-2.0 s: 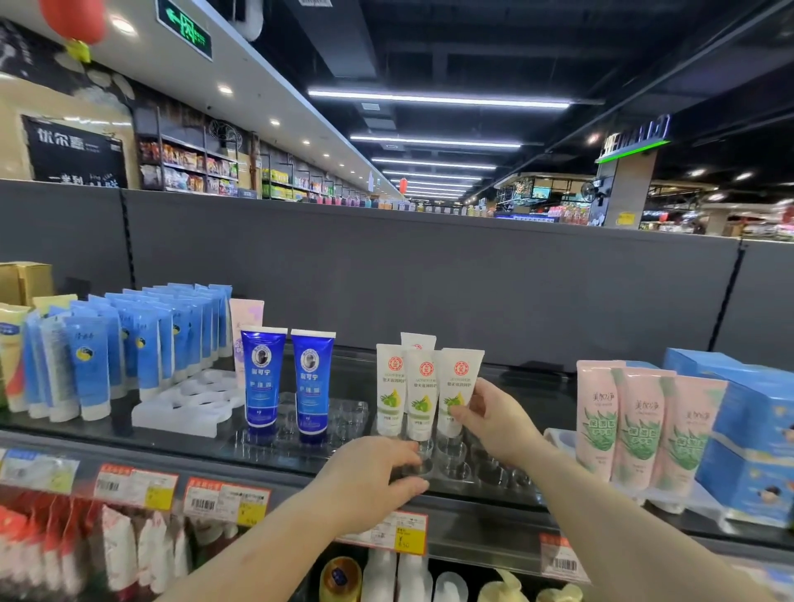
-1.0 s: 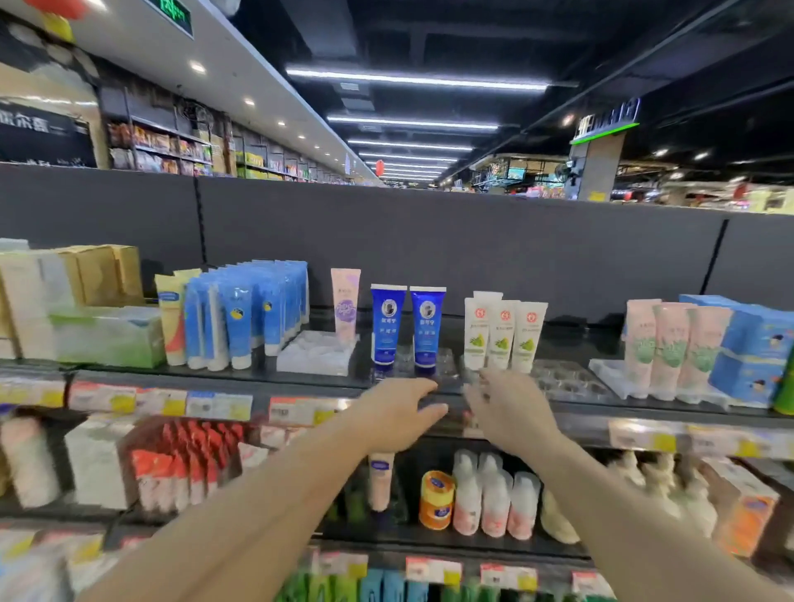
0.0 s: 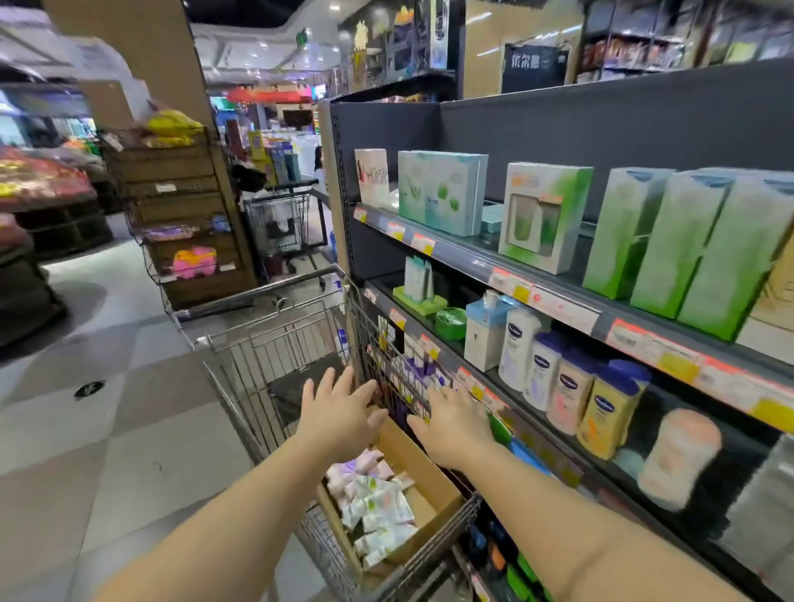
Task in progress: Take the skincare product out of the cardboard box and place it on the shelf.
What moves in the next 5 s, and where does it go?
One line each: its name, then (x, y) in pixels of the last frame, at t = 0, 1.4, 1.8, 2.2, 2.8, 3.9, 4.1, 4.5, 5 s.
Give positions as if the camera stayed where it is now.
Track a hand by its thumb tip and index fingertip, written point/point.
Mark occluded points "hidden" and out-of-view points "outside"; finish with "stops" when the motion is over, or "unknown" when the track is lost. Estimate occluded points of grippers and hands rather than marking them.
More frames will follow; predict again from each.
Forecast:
white tube with green leaf print: hidden (378, 477) (361, 431) (350, 438) (473, 410) hidden hidden hidden hidden
white tube with green leaf print: hidden hidden (390, 478) (383, 481) (513, 435) hidden hidden hidden hidden
left hand: (386, 403)/(374, 374) (363, 452)/(366, 454) (358, 438)/(360, 440) (349, 442)/(352, 446) (461, 425)/(473, 424) unknown
right hand: (409, 411)/(429, 388) (358, 484)/(377, 494) (375, 474)/(391, 481) (370, 476)/(378, 492) (477, 439)/(500, 440) unknown

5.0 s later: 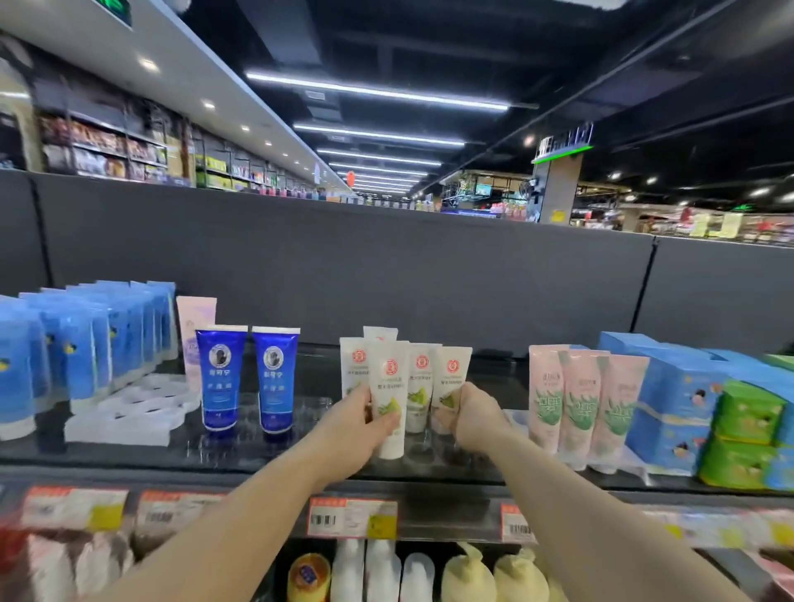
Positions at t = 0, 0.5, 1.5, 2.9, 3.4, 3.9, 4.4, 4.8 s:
white tube with green leaf print: (390, 397) (443, 365) (478, 386) hidden hidden hidden hidden hidden
left hand: (398, 411)/(400, 389) (450, 378)/(450, 366) (431, 450)/(427, 408) unknown
right hand: (438, 419)/(446, 402) (422, 407)/(423, 379) (462, 427)/(472, 415) unknown

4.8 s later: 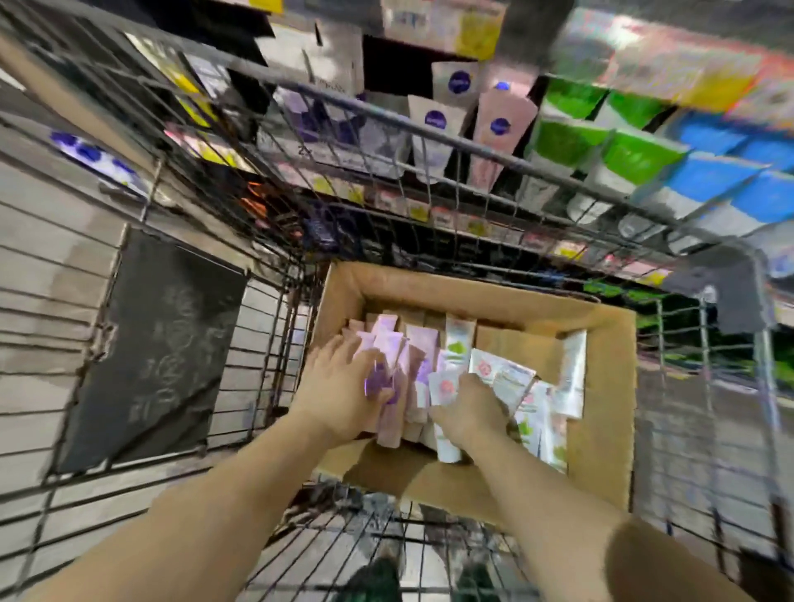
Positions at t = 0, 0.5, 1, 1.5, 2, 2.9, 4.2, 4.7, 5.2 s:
white tube with green leaf print: (445, 410) (388, 344) (383, 348) (368, 335) (533, 302) hidden hidden hidden hidden
white tube with green leaf print: (457, 344) (459, 342) (452, 348) (447, 341) (586, 293) hidden hidden hidden hidden
left hand: (397, 387)/(379, 356) (392, 389)/(385, 372) (389, 391)/(382, 371) (374, 374)/(364, 362) (533, 379)/(535, 355) unknown
right hand: (433, 398)/(455, 390) (449, 353)/(476, 355) (452, 379)/(457, 385) (445, 361)/(465, 350) (570, 346)/(567, 318) unknown

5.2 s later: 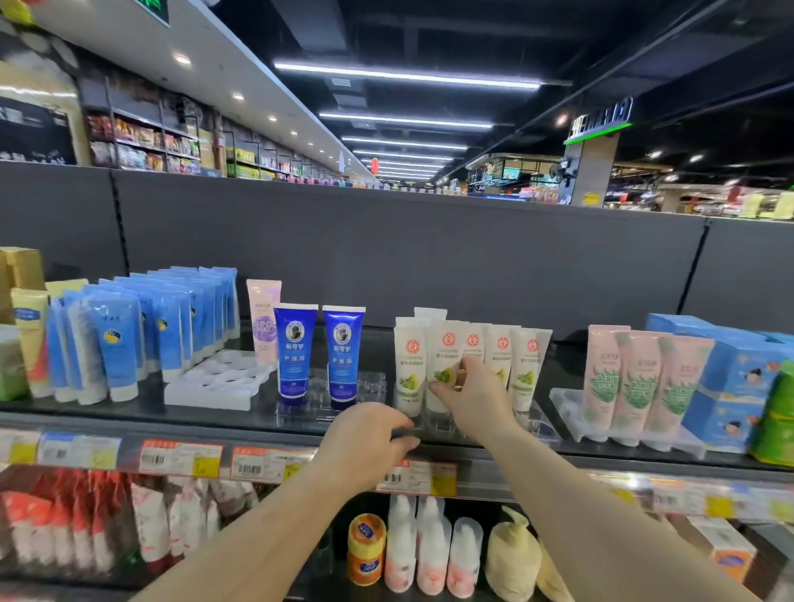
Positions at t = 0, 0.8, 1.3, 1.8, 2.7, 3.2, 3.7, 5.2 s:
left hand: (420, 433)/(418, 420) (420, 438)/(421, 429) (392, 428)/(386, 403) outside outside outside outside outside
right hand: (432, 380)/(445, 371) (434, 390)/(446, 393) (443, 402)/(455, 396) outside outside outside outside outside

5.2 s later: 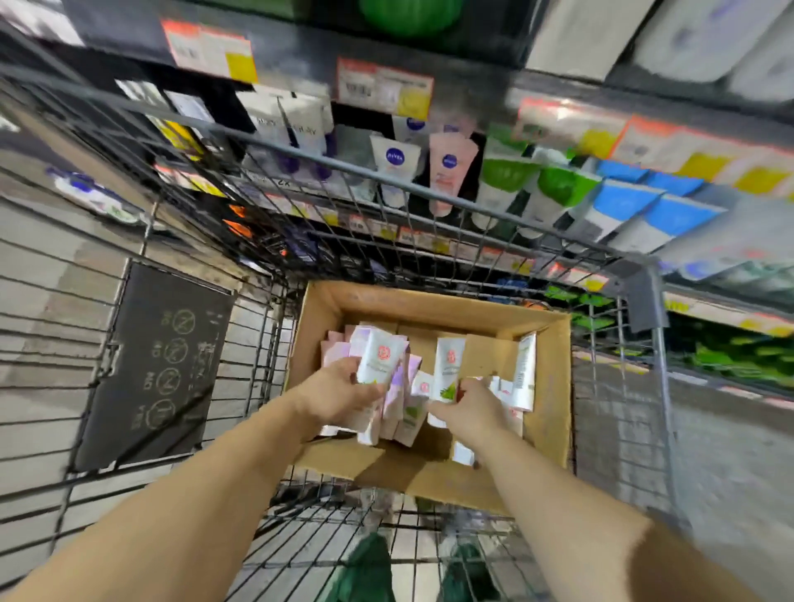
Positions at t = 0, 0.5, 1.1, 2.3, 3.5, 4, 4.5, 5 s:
white tube with green leaf print: (447, 376) outside hidden hidden hidden hidden hidden hidden
left hand: (387, 386)/(384, 375) outside unknown
right hand: (425, 398)/(443, 388) outside unknown

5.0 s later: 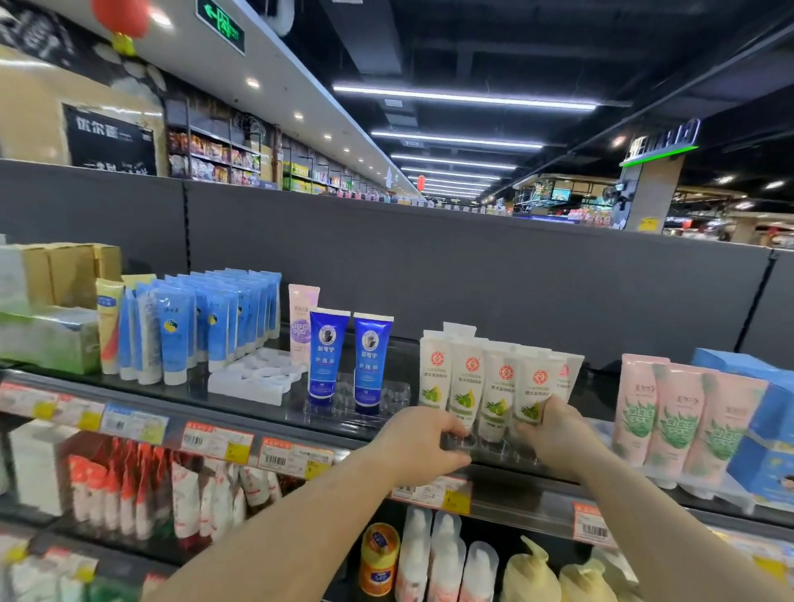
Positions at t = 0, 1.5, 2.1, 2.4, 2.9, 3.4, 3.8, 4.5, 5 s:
white tube with green leaf print: (535, 396) (537, 400) (474, 421) hidden hidden hidden hidden hidden hidden
left hand: (468, 453)/(468, 421) (470, 457)/(468, 421) (176, 463)/(183, 456) outside outside outside outside outside outside
right hand: (517, 424)/(528, 413) (522, 423)/(536, 413) (224, 449)/(222, 456) outside outside outside outside outside outside

